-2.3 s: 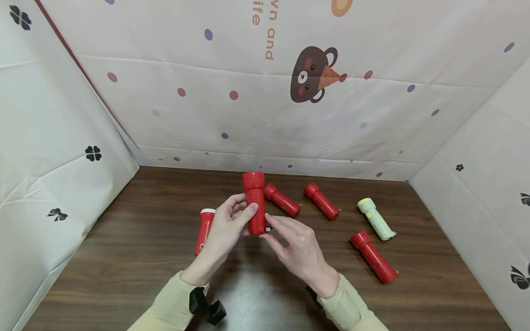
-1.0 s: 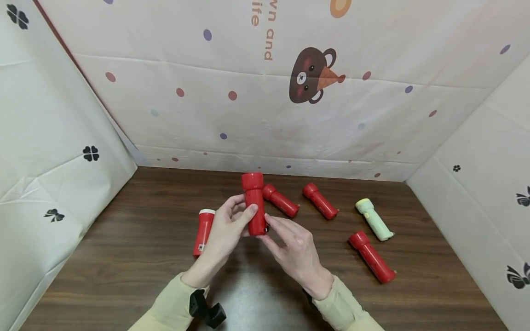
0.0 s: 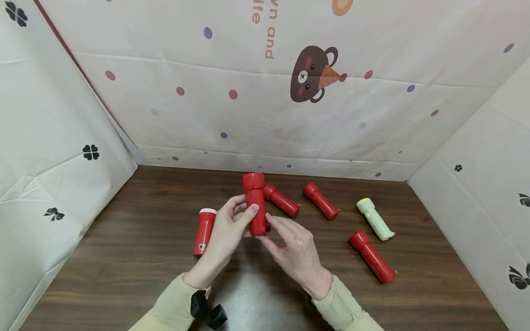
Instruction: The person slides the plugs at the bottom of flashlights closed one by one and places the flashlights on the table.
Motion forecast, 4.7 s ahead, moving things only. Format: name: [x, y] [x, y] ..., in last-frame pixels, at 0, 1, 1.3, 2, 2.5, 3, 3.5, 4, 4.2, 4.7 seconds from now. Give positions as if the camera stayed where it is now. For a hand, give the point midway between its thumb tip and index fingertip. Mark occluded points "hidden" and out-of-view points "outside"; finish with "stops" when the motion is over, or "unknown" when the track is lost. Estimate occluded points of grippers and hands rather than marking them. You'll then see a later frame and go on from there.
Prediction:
red flashlight: [256, 203] [257, 204] [253, 209] [234, 220] [232, 226] [232, 230] [230, 229] [232, 229] [231, 230] [230, 235]
left hand: [256, 203] [254, 202] [252, 208] [240, 224] [237, 226] [235, 229] [233, 232] stops
right hand: [262, 228] [262, 229] [258, 233] [244, 246] [242, 248] [241, 251] [239, 256] stops

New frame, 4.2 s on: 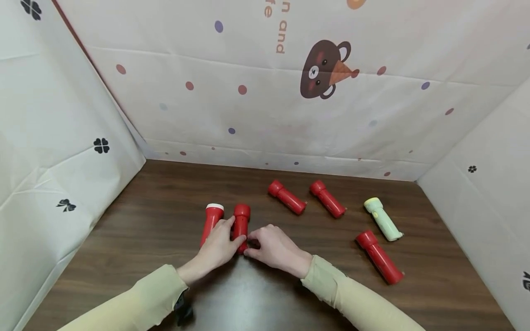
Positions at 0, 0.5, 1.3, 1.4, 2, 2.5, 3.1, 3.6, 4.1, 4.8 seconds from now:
red flashlight: [241, 228] [238, 236] [236, 243] stops
left hand: [239, 229] [239, 230] [248, 222] [249, 221] [258, 217] [266, 217] [275, 213] [281, 211] [284, 212] [287, 209]
right hand: [245, 252] [247, 252] [260, 237] [263, 232] [278, 211] [283, 199] [284, 200] [286, 200] [287, 196] [289, 190]

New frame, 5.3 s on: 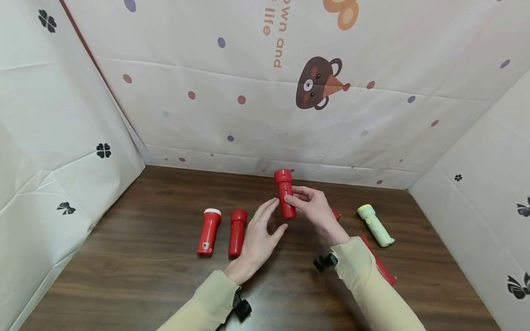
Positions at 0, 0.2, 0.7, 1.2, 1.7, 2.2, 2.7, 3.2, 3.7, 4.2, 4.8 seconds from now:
red flashlight: [286, 193] [286, 194] [290, 195] [292, 199] [291, 201] [291, 202] stops
left hand: [285, 213] [287, 214] [289, 218] [291, 224] [291, 228] [289, 228] stops
right hand: [289, 193] [291, 194] [296, 197] [297, 201] [296, 204] [294, 205] [293, 207] stops

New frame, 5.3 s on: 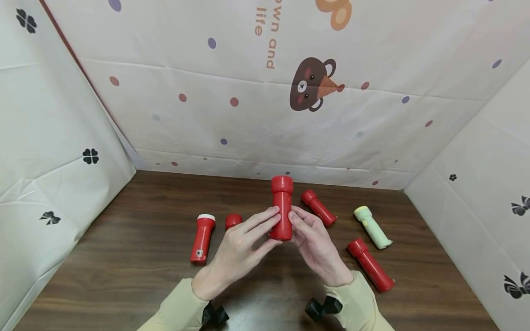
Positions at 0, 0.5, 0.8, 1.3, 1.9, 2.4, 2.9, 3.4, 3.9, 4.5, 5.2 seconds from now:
red flashlight: [282, 208] [280, 208] [279, 208] [279, 208] [281, 209] [278, 212] [273, 216] [266, 222] [270, 223] [275, 220] [271, 227]
left hand: [283, 232] [283, 232] [283, 232] [282, 232] [283, 233] [273, 221] [267, 214] [261, 209] [266, 206] [271, 202] [268, 213]
right hand: [285, 212] [284, 212] [283, 212] [281, 212] [283, 211] [281, 215] [278, 219] [269, 225] [271, 226] [275, 223] [270, 230]

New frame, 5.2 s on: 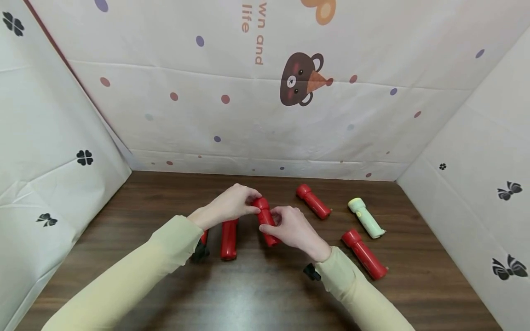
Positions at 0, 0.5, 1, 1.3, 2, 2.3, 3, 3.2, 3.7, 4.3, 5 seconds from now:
red flashlight: [266, 222] [261, 227] stops
left hand: [262, 207] [258, 216] [258, 218] [257, 219] [258, 219] [259, 219] [261, 215] [263, 213] [268, 225] [279, 233] [293, 240]
right hand: [265, 224] [261, 235] [260, 237] [259, 238] [260, 240] [259, 240] [261, 239] [266, 233] [300, 236] [333, 233] [354, 238]

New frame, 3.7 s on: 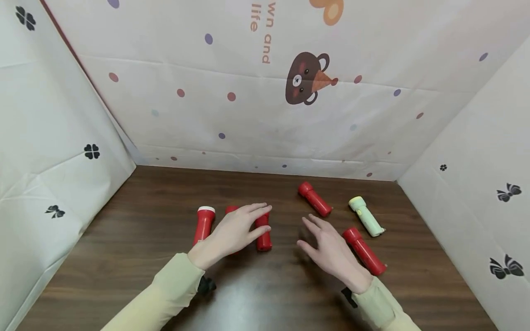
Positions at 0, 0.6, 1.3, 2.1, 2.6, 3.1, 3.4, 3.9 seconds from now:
red flashlight: [365, 251] [365, 251] [365, 251] [361, 250] [344, 234] [335, 223] [331, 217] [328, 208]
left hand: [272, 221] [283, 229] [296, 236] [309, 243] [315, 244] [322, 243] [323, 239] [323, 234]
right hand: [302, 233] [335, 231] [355, 235] [360, 244] [343, 231] [335, 217] [332, 209] [332, 204]

